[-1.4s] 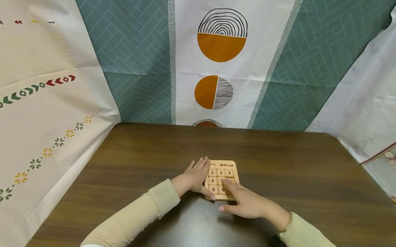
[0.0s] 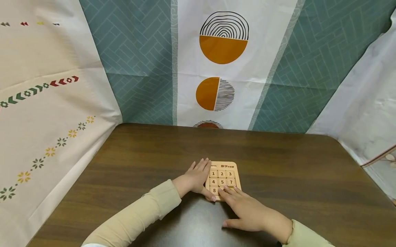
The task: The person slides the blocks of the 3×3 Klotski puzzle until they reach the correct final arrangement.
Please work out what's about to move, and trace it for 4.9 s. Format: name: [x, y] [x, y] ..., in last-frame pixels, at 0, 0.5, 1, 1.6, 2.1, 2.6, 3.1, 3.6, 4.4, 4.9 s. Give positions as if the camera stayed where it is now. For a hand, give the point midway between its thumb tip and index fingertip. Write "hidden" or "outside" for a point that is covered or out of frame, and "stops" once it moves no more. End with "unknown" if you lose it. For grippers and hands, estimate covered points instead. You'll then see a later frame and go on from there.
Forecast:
wooden number 5 tile: [222, 182] [222, 182] [223, 184] [223, 191] [223, 191] [223, 191] [223, 191] [223, 191] hidden hidden
wooden number 6 tile: [223, 191] [232, 191] [232, 191] [232, 191] [232, 191] [232, 191] [231, 190] [231, 181] stops
wooden number 7 tile: [231, 182] [231, 182] [231, 182] [230, 181] [226, 182] [222, 182] stops
right hand: [218, 207] [226, 203] [220, 195] [223, 194] unknown

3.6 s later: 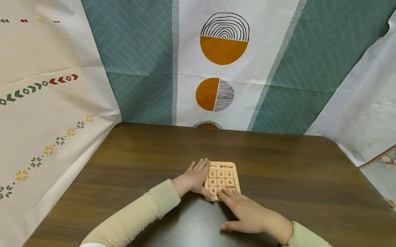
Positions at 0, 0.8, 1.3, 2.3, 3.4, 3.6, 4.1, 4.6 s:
wooden number 5 tile: [222, 191] hidden hidden hidden hidden hidden [232, 190] hidden
wooden number 7 tile: [222, 182] [222, 182] [222, 182] [222, 182] [220, 182] [214, 181] stops
wooden number 8 tile: [213, 191] [213, 191] [214, 190] hidden [223, 190] [223, 190] [224, 190] [222, 182]
right hand: [219, 207] [215, 205] [213, 206] [216, 199] [218, 195] [214, 195] [222, 210] [219, 202]

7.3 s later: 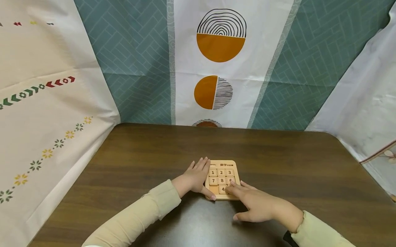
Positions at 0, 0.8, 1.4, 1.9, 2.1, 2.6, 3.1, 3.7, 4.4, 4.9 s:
wooden number 4 tile: [223, 189] [223, 189] [223, 189] [223, 189] [223, 189] [223, 189] [223, 189] [214, 189] [223, 190] [223, 190]
wooden number 5 tile: hidden hidden [231, 190] [223, 190] [223, 190] [223, 190] [232, 190] hidden hidden hidden
right hand: [227, 203] [225, 201] [233, 204] [224, 204] [224, 204] [223, 205] [232, 205] [215, 205] [222, 199] [213, 199]

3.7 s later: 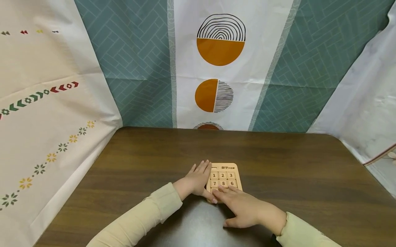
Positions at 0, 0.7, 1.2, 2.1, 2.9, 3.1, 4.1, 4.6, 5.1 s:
wooden number 4 tile: [215, 191] [224, 192] stops
wooden number 6 tile: [232, 183] [232, 183] [232, 183] [232, 183] [232, 183] [232, 183] [230, 183] [224, 183] [224, 183]
wooden number 7 tile: [215, 183] [215, 183] [215, 185] [215, 192] stops
wooden number 8 tile: [223, 183] [223, 183] [223, 183] [223, 184] [215, 183] stops
right hand: [216, 208] [224, 202] [215, 201] [222, 201] [224, 198] [229, 198] [230, 195] [227, 200] [231, 212]

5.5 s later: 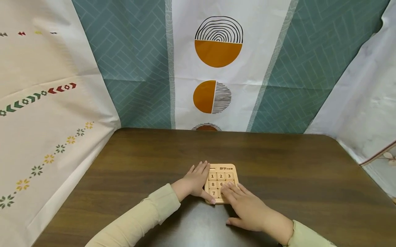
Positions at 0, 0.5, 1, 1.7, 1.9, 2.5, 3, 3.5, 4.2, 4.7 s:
wooden number 4 tile: [222, 193] [223, 193] [231, 193] hidden hidden hidden hidden hidden hidden hidden
wooden number 7 tile: [213, 193] [213, 193] [213, 193] [214, 193] [222, 193] hidden hidden hidden hidden hidden
wooden number 8 tile: [213, 185] [213, 185] [213, 185] [213, 185] [213, 185] [213, 184] [214, 190] [214, 193] stops
right hand: [222, 207] [219, 213] [224, 212] [214, 209] [221, 209] [212, 197] [211, 205] [212, 210] stops

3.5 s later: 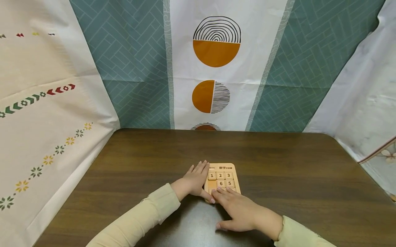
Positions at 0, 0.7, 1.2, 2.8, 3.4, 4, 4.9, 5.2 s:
wooden number 8 tile: [213, 192] [213, 192] [214, 193] [213, 192] [213, 192] [213, 192] [213, 183] [212, 183]
right hand: [211, 209] [212, 209] [212, 209] [228, 193] [229, 194] [222, 207] [213, 201] [224, 206]

